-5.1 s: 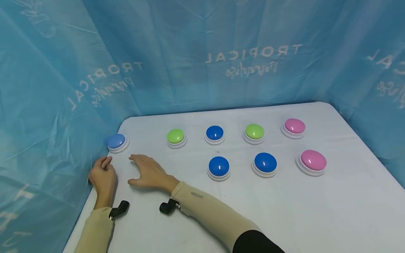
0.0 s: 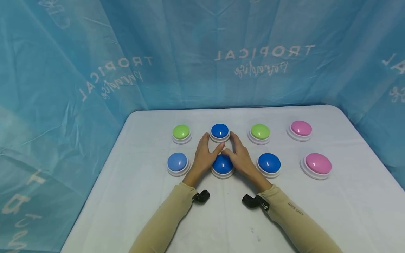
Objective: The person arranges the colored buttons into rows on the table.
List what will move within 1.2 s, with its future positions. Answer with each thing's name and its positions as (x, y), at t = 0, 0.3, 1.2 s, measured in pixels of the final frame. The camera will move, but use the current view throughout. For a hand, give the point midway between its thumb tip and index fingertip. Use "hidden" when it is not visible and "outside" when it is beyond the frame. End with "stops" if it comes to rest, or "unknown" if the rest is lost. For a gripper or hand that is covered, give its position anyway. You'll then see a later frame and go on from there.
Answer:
left hand: (216, 139) (241, 142) (261, 142)
right hand: (228, 141) (250, 141) (274, 143)

